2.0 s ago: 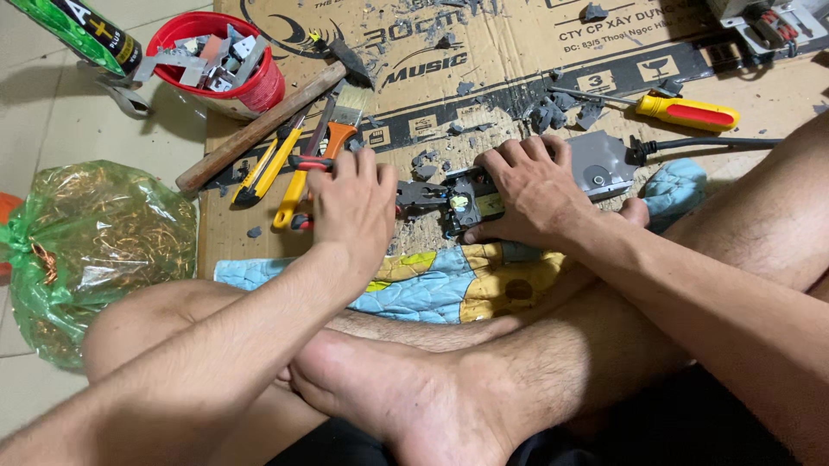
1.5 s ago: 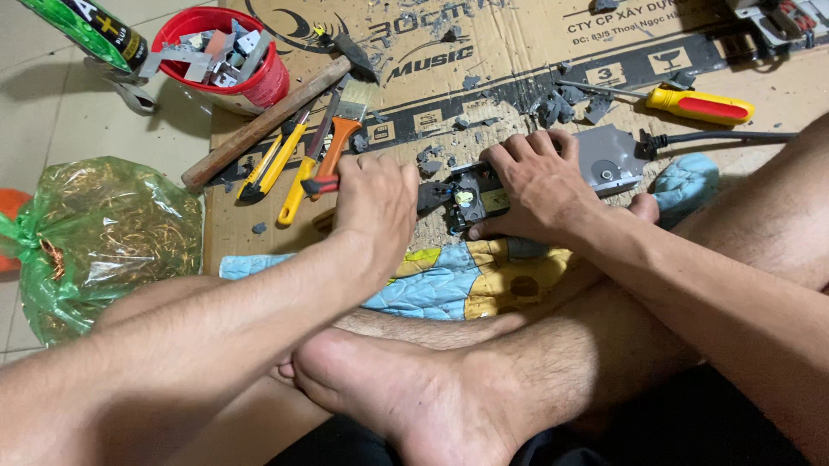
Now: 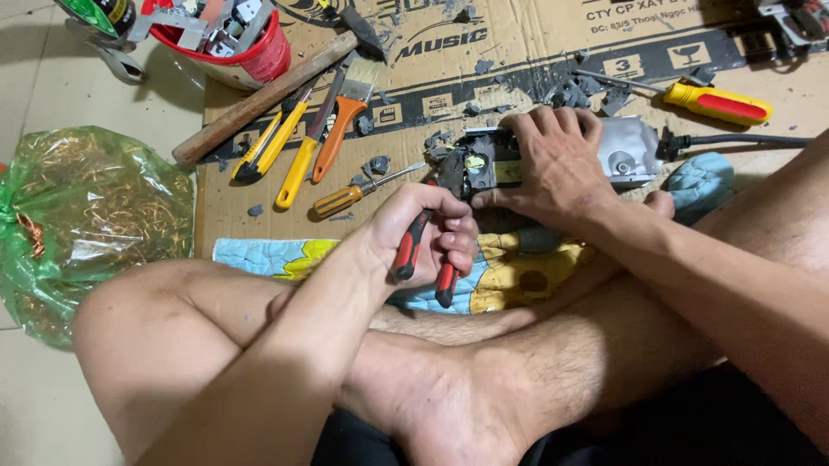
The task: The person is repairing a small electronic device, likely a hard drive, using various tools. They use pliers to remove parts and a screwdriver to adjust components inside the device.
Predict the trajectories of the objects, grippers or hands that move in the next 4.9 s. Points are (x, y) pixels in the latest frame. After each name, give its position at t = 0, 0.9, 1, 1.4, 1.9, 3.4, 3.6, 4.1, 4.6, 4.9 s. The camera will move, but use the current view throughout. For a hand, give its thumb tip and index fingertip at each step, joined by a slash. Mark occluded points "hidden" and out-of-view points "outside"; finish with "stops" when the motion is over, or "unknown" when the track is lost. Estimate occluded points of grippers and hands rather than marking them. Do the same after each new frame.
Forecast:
red and black pliers: (435, 220) (464, 207) (462, 206) (467, 201) (461, 202) (403, 196) (376, 193) (388, 195) (388, 197) (394, 203)
gray electronic device with black cable: (551, 158) (570, 154) (569, 152) (575, 149) (578, 148) (548, 172) stops
left hand: (467, 213)/(456, 213) (477, 231)/(468, 225) (475, 230)/(466, 223) (472, 230)/(461, 226) (464, 226)/(453, 205) (406, 226)/(405, 225) (381, 215)/(371, 210) (391, 219)/(397, 217) (397, 229)/(397, 222) (393, 214)/(397, 199)
right hand: (472, 203)/(509, 130) (487, 200)/(514, 116) (487, 194)/(516, 116) (495, 188)/(527, 107) (509, 198)/(546, 112) (523, 158)/(518, 151) (507, 163)/(506, 153) (505, 164)/(504, 157) (506, 163)/(505, 158) (516, 152)/(527, 142)

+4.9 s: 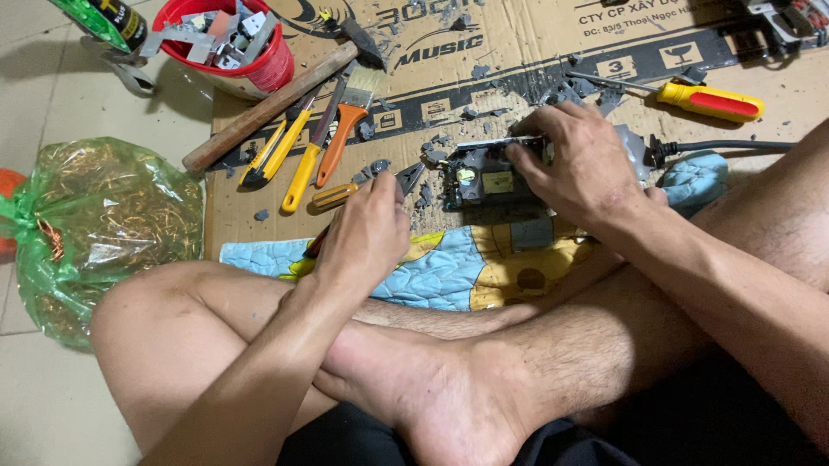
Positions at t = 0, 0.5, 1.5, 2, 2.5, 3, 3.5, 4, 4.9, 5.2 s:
red and black pliers: (391, 197) (365, 211) stops
small screwdriver with amber handle: (352, 190) (352, 190) (352, 172) hidden hidden hidden (467, 185) (443, 192) hidden hidden
left hand: (391, 209)/(395, 194) (223, 19)/outside (358, 195)/(348, 180) (450, 180)/(449, 181) (458, 179)/(449, 193) (474, 195)/(475, 189) (464, 176)/(473, 176) (433, 195)/(440, 194) (451, 192)/(455, 186) (480, 212)/(466, 191)
right hand: (511, 146)/(521, 136) (487, 197)/(512, 129) (490, 217)/(514, 147) (485, 220)/(520, 148) (482, 216)/(519, 153) (486, 214)/(522, 149) (481, 192)/(504, 139) (496, 149)/(493, 152) (487, 220)/(514, 153) (492, 211)/(515, 146)

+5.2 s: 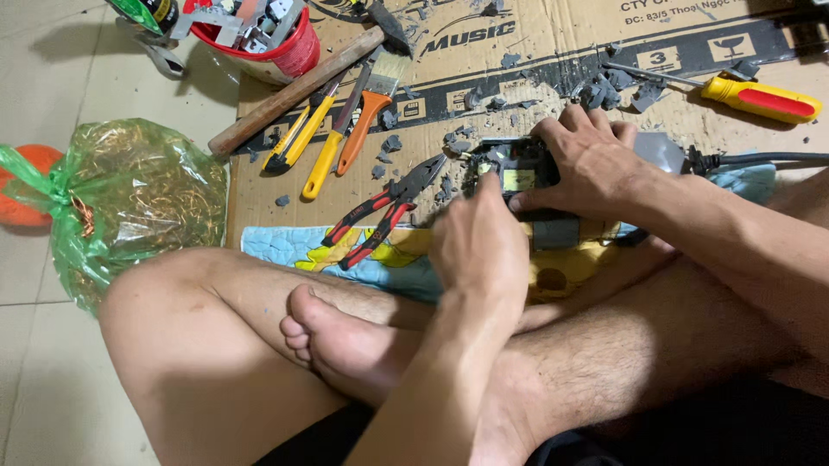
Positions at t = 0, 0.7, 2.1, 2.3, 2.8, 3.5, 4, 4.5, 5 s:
small screwdriver with amber handle: hidden hidden (451, 141) (459, 128) (466, 114) (471, 127) (474, 136) (481, 185) (491, 157)
left hand: (501, 209)/(487, 187) (470, 209)/(479, 180) (456, 119)/(450, 144) (462, 115)/(457, 135) (474, 115)/(466, 117) (476, 167)/(486, 163) (470, 137)/(482, 136) (472, 189)/(476, 185) (496, 163)/(504, 155)
right hand: (513, 209)/(541, 142) (493, 167)/(490, 147) (508, 201)/(550, 143) (509, 200)/(551, 141) (508, 215)/(547, 149) (505, 205)/(550, 150) (503, 202)/(547, 144) (558, 162)/(571, 138) (572, 206)/(589, 122)

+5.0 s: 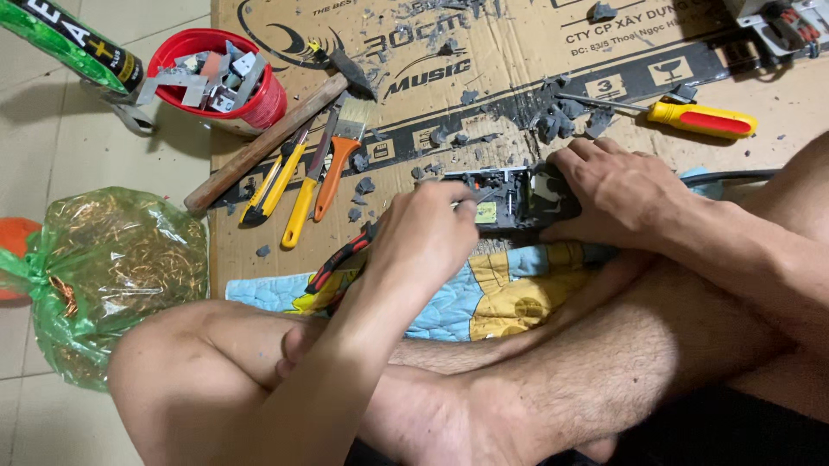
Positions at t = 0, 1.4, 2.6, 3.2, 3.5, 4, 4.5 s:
gray electronic device with black cable: (541, 199) (537, 197) (528, 197) (526, 190) (516, 179) stops
small screwdriver with amber handle: (461, 203) hidden hidden (491, 232) (377, 218) (408, 237) (402, 244)
yellow and red screwdriver: (666, 113) (666, 113) (666, 113) (666, 113) (666, 113) (644, 124) (566, 136)
left hand: (466, 211)/(474, 198) (477, 197)/(489, 199) (486, 207)/(493, 206) (504, 248)/(496, 227) (405, 246)/(379, 200) (423, 262)/(407, 247) (520, 232)/(477, 186)
right hand: (546, 232)/(553, 150) (530, 232)/(543, 169) (584, 218)/(545, 166) (522, 219)/(536, 151) (515, 184)/(541, 142) (655, 139)/(653, 110) (585, 79)/(585, 105)

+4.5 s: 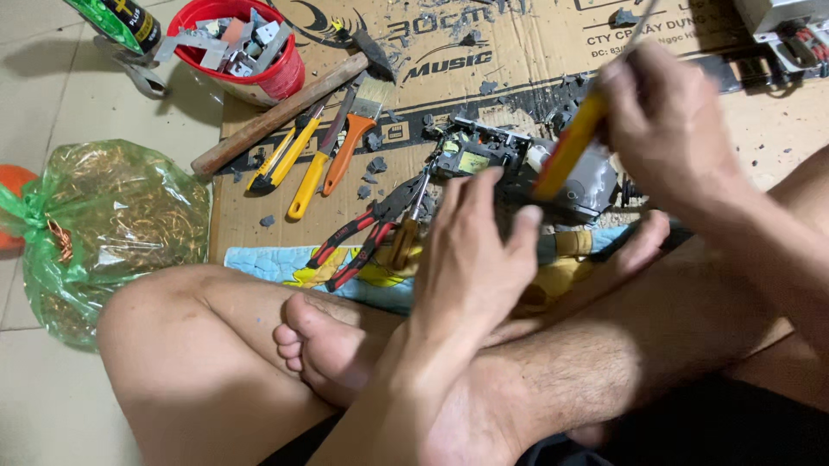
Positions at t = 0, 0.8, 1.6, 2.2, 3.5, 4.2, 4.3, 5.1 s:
yellow and red screwdriver: (586, 119) (480, 229) (479, 225) (480, 226) (477, 216) stops
left hand: (534, 209)/(492, 165) (488, 246)/(468, 243) (477, 242)/(460, 236) (485, 244)/(465, 241) (462, 211)/(493, 235) (473, 215)/(498, 232) (467, 216)/(508, 234) (487, 231)/(464, 231)
right hand: (608, 67)/(603, 95) (514, 204)/(542, 134) (517, 205)/(536, 134) stops

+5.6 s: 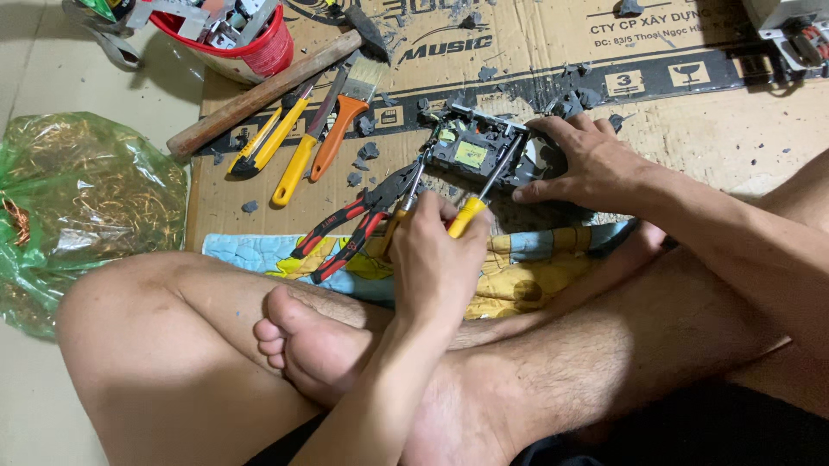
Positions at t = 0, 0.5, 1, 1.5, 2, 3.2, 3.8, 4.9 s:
yellow and red screwdriver: (470, 210) (474, 219) (479, 219) (478, 216) (484, 216) (469, 213) (470, 217) (494, 211)
left hand: (477, 213)/(456, 216) (484, 233)/(472, 227) (493, 226)/(468, 222) (502, 225)/(478, 232) (508, 202)/(507, 228) (478, 213)/(455, 214) (482, 221)/(475, 236) (488, 193)/(523, 214)

